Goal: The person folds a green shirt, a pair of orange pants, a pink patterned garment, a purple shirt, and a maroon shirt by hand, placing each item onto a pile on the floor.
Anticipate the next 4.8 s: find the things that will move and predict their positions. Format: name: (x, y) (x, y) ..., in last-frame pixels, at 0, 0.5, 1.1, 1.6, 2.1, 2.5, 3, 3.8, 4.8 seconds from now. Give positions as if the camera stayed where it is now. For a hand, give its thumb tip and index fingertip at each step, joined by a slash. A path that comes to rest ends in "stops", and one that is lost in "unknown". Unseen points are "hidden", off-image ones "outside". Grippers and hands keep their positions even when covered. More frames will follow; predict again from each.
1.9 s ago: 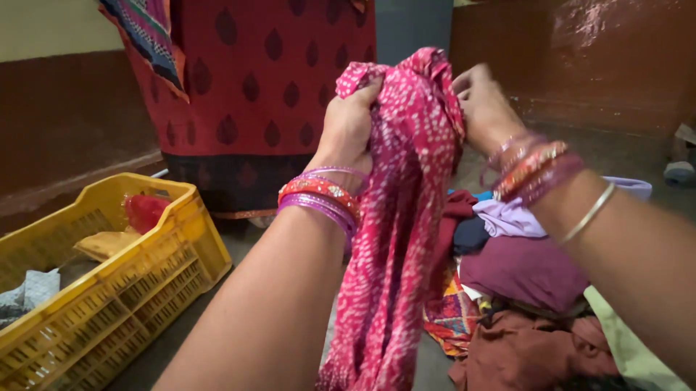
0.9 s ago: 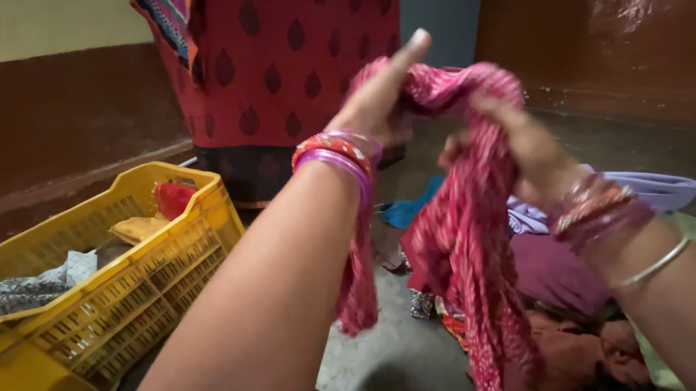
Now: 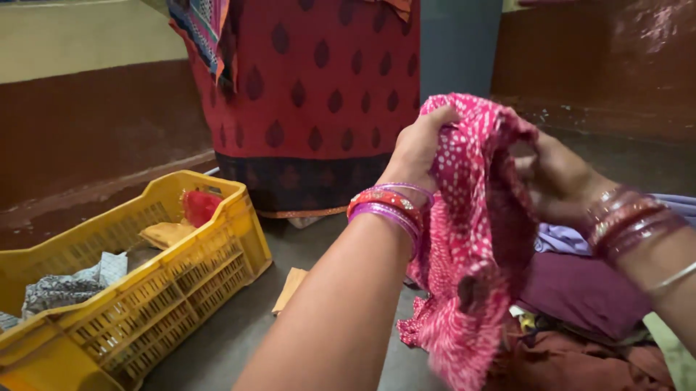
pink patterned garment: (476, 223) (496, 225) (514, 214) (478, 284) (477, 269) (484, 277) (486, 269) (478, 273) (500, 249)
left hand: (452, 112)/(462, 117) (475, 125)/(493, 147) (479, 214)/(462, 200) (500, 199)/(496, 193) (473, 126)/(475, 127) (467, 207)/(466, 178) (421, 166)/(425, 162) (409, 208)/(399, 197) (491, 138)/(473, 119)
right hand: (514, 119)/(475, 172) (553, 101)/(548, 107) (560, 58)/(553, 58) (509, 210)/(546, 233) (498, 210)/(480, 203) (527, 190)/(534, 198) (575, 174)/(569, 166) (600, 179)/(584, 176) (495, 124)/(476, 124)

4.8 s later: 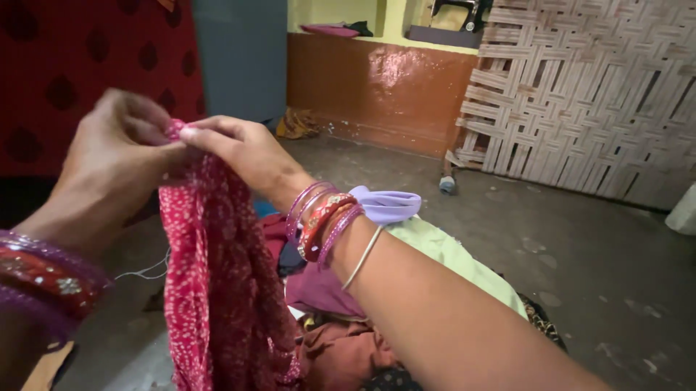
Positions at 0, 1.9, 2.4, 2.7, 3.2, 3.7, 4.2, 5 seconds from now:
pink patterned garment: (223, 272) (139, 218) (186, 222) (217, 259) (214, 257) (174, 242) (161, 262) (150, 269)
right hand: (195, 130)/(181, 129) (244, 199)/(182, 227) (243, 174)/(211, 177) (235, 150)/(203, 157) (216, 154)/(197, 162) (231, 151)/(183, 156) (206, 180)/(189, 185) (174, 165)/(164, 171)

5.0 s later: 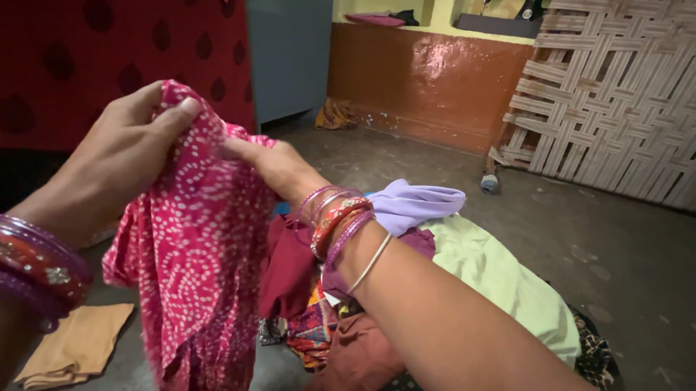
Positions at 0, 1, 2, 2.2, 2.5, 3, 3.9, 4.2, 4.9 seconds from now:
pink patterned garment: (201, 239) (220, 219) (202, 207) (214, 200) (216, 173) (231, 199) (202, 236) (232, 248) (201, 279)
left hand: (191, 103)/(205, 113) (138, 58)/(169, 80) (137, 83)/(140, 79) (151, 99)/(163, 93) (205, 162)/(219, 137) (196, 190)/(243, 206) (176, 173)/(198, 169) (176, 163)/(159, 173) (176, 226)/(156, 222)
right hand: (228, 144)/(217, 149) (228, 63)/(199, 84) (225, 78)/(196, 80) (214, 62)/(184, 56) (206, 16)/(178, 13) (260, 17)/(239, 22) (206, 226)/(182, 162) (214, 203)/(203, 175) (212, 211)/(192, 198)

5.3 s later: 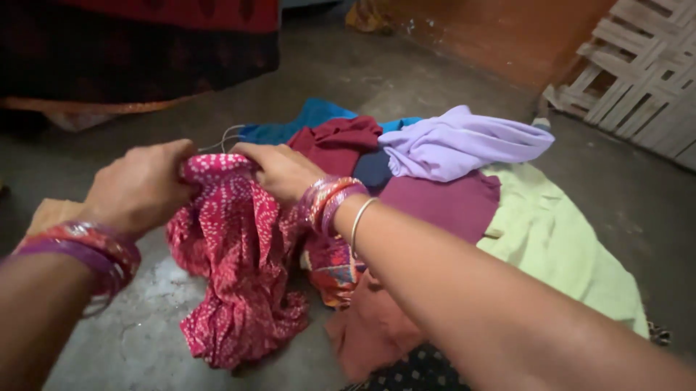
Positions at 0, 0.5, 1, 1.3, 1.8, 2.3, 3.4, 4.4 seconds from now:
pink patterned garment: (237, 261) (223, 279) (240, 304) (233, 308) (163, 239) (119, 206) (157, 203) (157, 203)
left hand: (198, 183)/(190, 165) (223, 327)/(230, 307) (225, 277)/(212, 289) (209, 271)/(220, 291) (116, 199)/(141, 211) (73, 187)/(61, 182) (172, 226)/(162, 182) (403, 165)/(409, 113)
right hand: (245, 173)/(229, 150) (284, 304)/(261, 297) (268, 273)/(322, 256) (248, 271)/(238, 285) (193, 204)/(181, 211) (158, 173)/(183, 163) (176, 219)/(174, 179) (408, 162)/(422, 109)

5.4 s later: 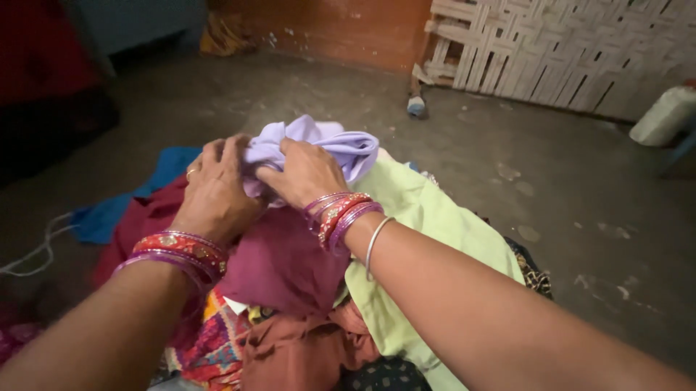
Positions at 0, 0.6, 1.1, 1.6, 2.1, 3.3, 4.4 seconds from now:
light purple garment: (315, 150) (98, 217) outside outside outside outside hidden
left hand: (262, 193)/(246, 138) outside unknown
right hand: (261, 171)/(283, 159) outside/(35, 21) outside unknown

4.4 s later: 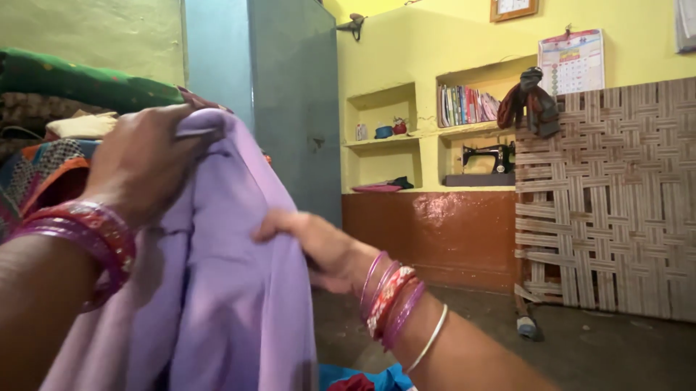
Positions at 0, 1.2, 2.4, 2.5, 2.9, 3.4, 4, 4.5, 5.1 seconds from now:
light purple garment: (217, 266) (234, 287) (240, 278) (238, 292) (227, 305) (222, 325) (237, 377) outside outside
left hand: (213, 125)/(211, 123) (189, 187)/(248, 216) (199, 185)/(196, 193) (199, 201)/(188, 204) (177, 247)/(156, 256) (170, 253)/(136, 259) (160, 283)/(165, 259) (110, 315)/(100, 297) outside
right hand: (261, 228)/(245, 241) (241, 177)/(225, 183) (291, 206)/(291, 211) (295, 226)/(297, 228) (298, 237)/(303, 242) (310, 247)/(324, 248) (308, 259)/(326, 261) (299, 283)/(301, 265) outside

